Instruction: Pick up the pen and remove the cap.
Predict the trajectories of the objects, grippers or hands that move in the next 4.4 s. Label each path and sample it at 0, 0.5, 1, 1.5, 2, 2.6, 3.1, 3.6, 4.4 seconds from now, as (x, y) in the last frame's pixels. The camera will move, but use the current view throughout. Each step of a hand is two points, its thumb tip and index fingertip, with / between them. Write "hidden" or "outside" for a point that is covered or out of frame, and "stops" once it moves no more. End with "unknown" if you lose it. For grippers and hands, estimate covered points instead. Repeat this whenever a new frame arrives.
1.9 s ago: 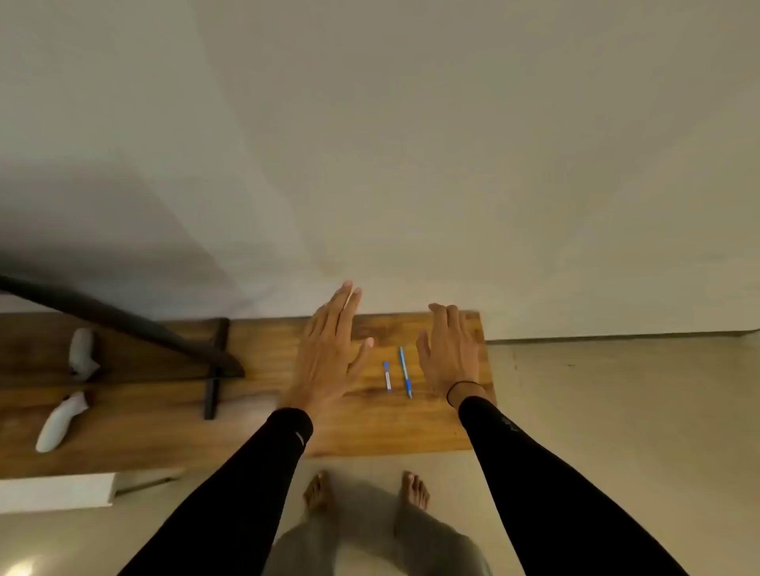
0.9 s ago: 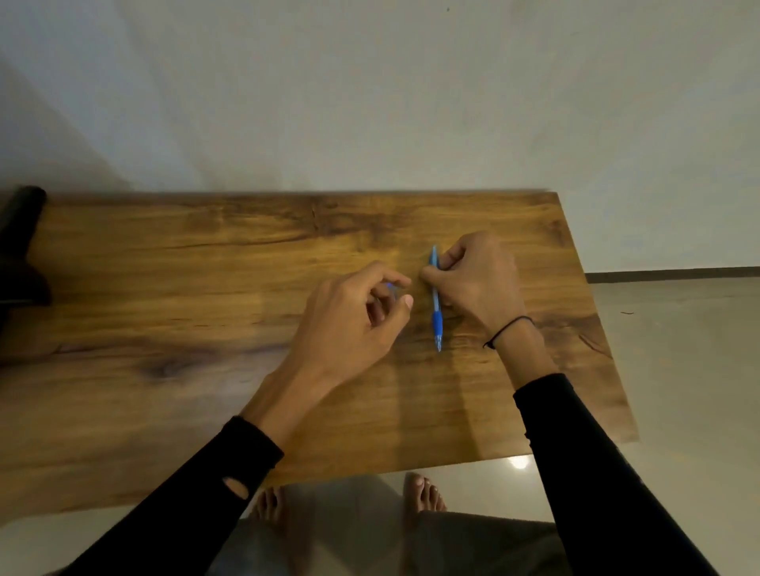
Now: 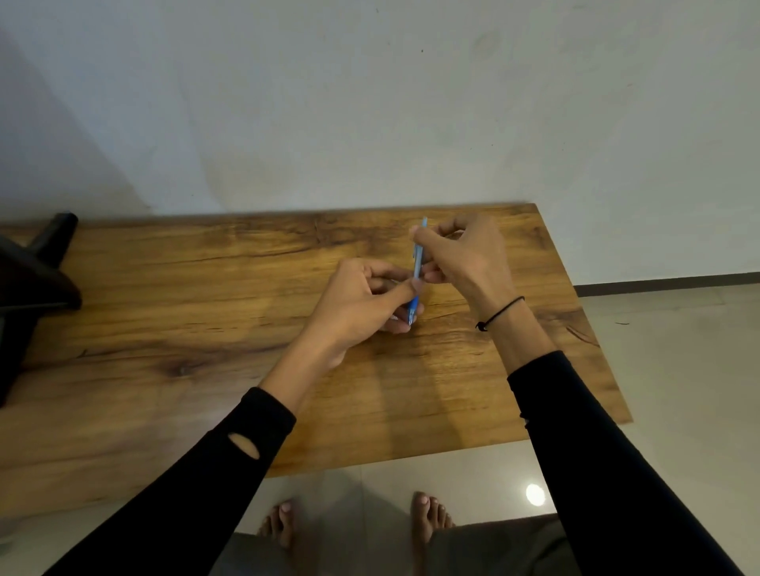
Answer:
blue mechanical pencil: (417, 273) (427, 278) (425, 278) (422, 276) (421, 276) (417, 277) (420, 279) (417, 279) (358, 269)
left hand: (421, 281)/(423, 280) (427, 289)/(427, 284) (425, 294)/(425, 290) (420, 293)/(421, 287) (419, 294)/(419, 287) (415, 292)/(416, 285) (419, 291)/(420, 287) (413, 295)/(414, 289) (352, 278)/(353, 276)
right hand: (413, 231)/(425, 243) (437, 219)/(433, 231) (460, 247)/(459, 254) (459, 244)/(454, 243) (457, 234)/(462, 225) (439, 228)/(440, 222) (439, 224)/(439, 229) (463, 238)/(461, 240) (455, 242)/(456, 240)

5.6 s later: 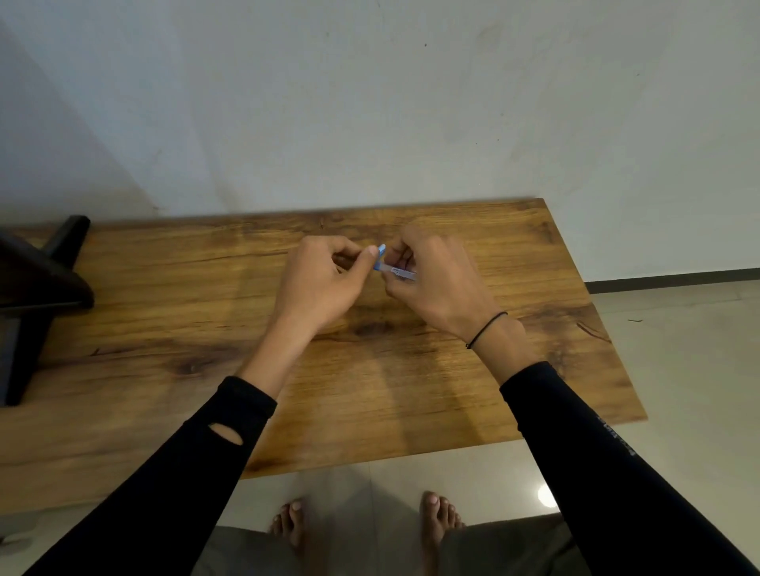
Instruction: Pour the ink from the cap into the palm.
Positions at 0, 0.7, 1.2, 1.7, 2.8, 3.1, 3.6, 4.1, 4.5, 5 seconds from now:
clear lead refill tube: (399, 272) (419, 273) (425, 266) (439, 260) (407, 259) (405, 262) (411, 254) (442, 217) (474, 254) (454, 292)
small blue tube cap: (378, 266) hidden hidden (384, 250) hidden hidden hidden hidden hidden hidden
thin pencil lead: hidden hidden hidden hidden hidden hidden hidden (403, 271) (383, 267) (379, 271)
left hand: (375, 248)/(376, 266) (395, 260)/(394, 268) (395, 254)/(396, 262) (380, 254)/(379, 262) (302, 225)/(417, 208) (303, 228)/(416, 209) (304, 223)/(421, 207) (307, 212)/(429, 201) (288, 213)/(408, 195) (283, 216)/(400, 200)
right hand: (386, 275)/(388, 265) (397, 270)/(403, 263) (407, 267)/(411, 258) (425, 258)/(430, 250) (426, 257)/(407, 255) (443, 254)/(415, 257) (453, 243)/(421, 238) (468, 217)/(449, 201) (469, 250)/(474, 249) (440, 245)/(441, 238)

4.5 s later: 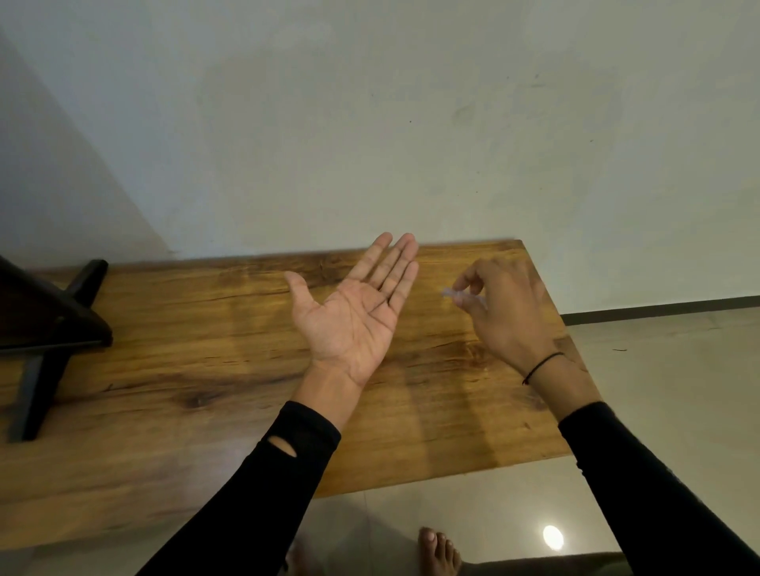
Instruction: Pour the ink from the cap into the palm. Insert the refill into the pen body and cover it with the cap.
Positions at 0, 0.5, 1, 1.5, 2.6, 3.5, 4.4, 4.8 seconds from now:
blue mechanical pencil: hidden hidden hidden hidden (359, 290) (389, 291) stops
clear lead refill tube: (458, 295) (447, 329) stops
left hand: (293, 261)/(399, 243) (289, 263)/(392, 247) (308, 263)/(402, 263) (321, 261)/(412, 269) (357, 293)/(354, 289) (386, 295)/(387, 287) (392, 292)/(394, 283) (392, 293)/(395, 283)
right hand: (454, 290)/(459, 289) (428, 287)/(429, 281) (404, 316)/(390, 318) (397, 316)/(397, 321) (440, 249)/(446, 253) (432, 247)/(439, 250) (436, 249)/(431, 250) (426, 258)/(425, 256)

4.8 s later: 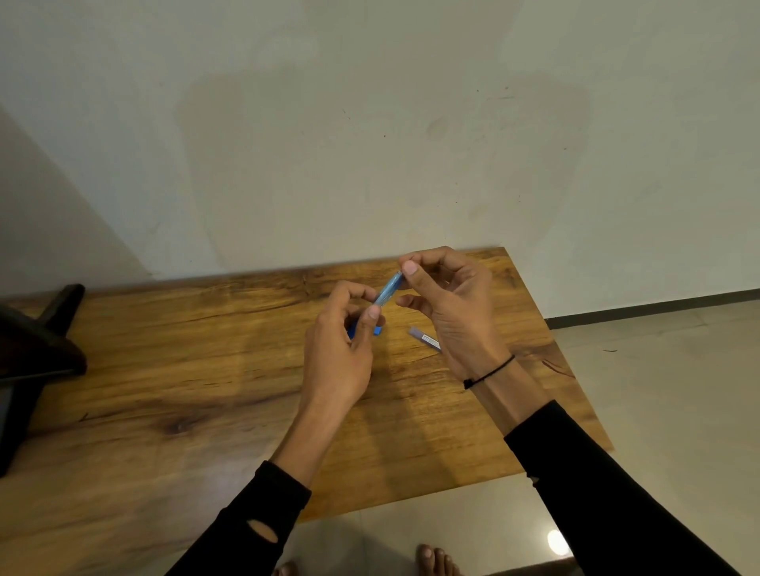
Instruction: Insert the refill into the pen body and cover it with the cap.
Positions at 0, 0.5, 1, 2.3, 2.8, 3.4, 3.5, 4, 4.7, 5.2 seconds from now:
tiny white pencil eraser: hidden (444, 314) hidden hidden hidden hidden hidden (397, 270) stops
right hand: (407, 269)/(406, 268) (466, 296)/(452, 292) (449, 311)/(445, 309) (420, 281)/(415, 279) (419, 281)/(418, 280) (417, 286)/(414, 285) (416, 286)/(415, 285) (388, 291)/(400, 267) (384, 298)/(398, 285) (416, 276)/(431, 247)

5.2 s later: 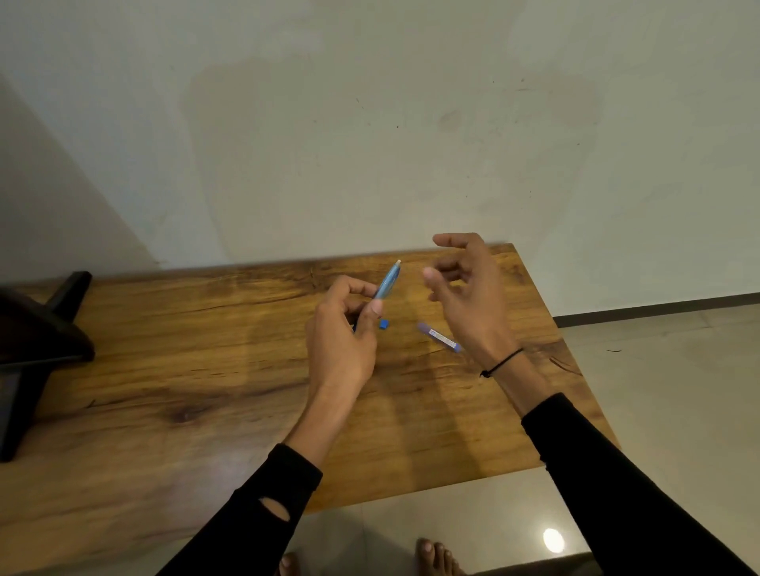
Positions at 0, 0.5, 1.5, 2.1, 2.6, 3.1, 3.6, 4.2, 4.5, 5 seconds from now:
blue mechanical pencil: (379, 296) (379, 298) (385, 305) (383, 302) (358, 289) (304, 278) (333, 321) (417, 244) (544, 141) (657, 56)
translucent pencil end cap: hidden hidden (413, 278) (412, 274) (383, 256) (325, 243) (346, 299) (474, 203) (663, 62) outside
left hand: (377, 299)/(375, 291) (380, 302)/(378, 294) (383, 309)/(381, 302) (381, 305)/(380, 298) (358, 294)/(358, 285) (304, 283)/(302, 277) (333, 319)/(329, 318) (363, 220)/(374, 253) (299, 155)/(345, 193) (275, 115)/(325, 158)
right hand: (424, 269)/(440, 241) (444, 297)/(436, 296) (419, 279)/(412, 272) (410, 283)/(407, 268) (408, 320)/(396, 309) (387, 317)/(379, 302) (418, 322)/(431, 317) (478, 184)/(442, 203) (660, 46)/(608, 116) outside

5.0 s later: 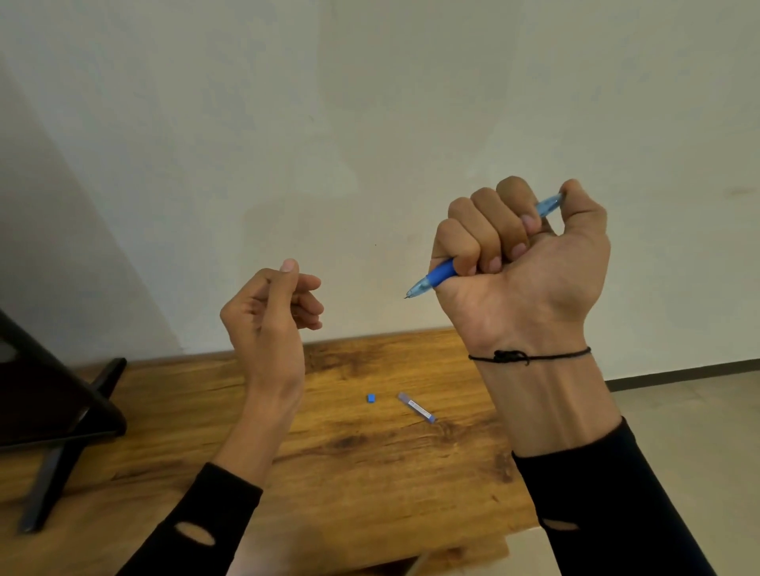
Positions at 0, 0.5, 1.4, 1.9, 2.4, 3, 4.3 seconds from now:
blue mechanical pencil: (484, 246) (483, 242) (457, 257) (385, 307) (429, 380) (414, 386) (414, 386)
clear lead refill tube: (417, 409) (417, 409) (417, 409) (417, 409) (417, 409) (417, 409) (346, 372)
translucent pencil end cap: (557, 198) (561, 189) (430, 244) (393, 259) (421, 349) (417, 363) (417, 363)
left hand: (284, 263)/(315, 286) (291, 269)/(316, 289) (350, 308)/(356, 299) (393, 335)/(392, 335) (380, 384)/(367, 382) (370, 379)/(358, 385) (348, 371)/(358, 385)
right hand: (554, 184)/(528, 236) (555, 176)/(531, 232) (516, 189)/(480, 211) (383, 295)/(384, 306) (432, 380)/(443, 378) (400, 401)/(423, 395) (377, 388)/(378, 386)

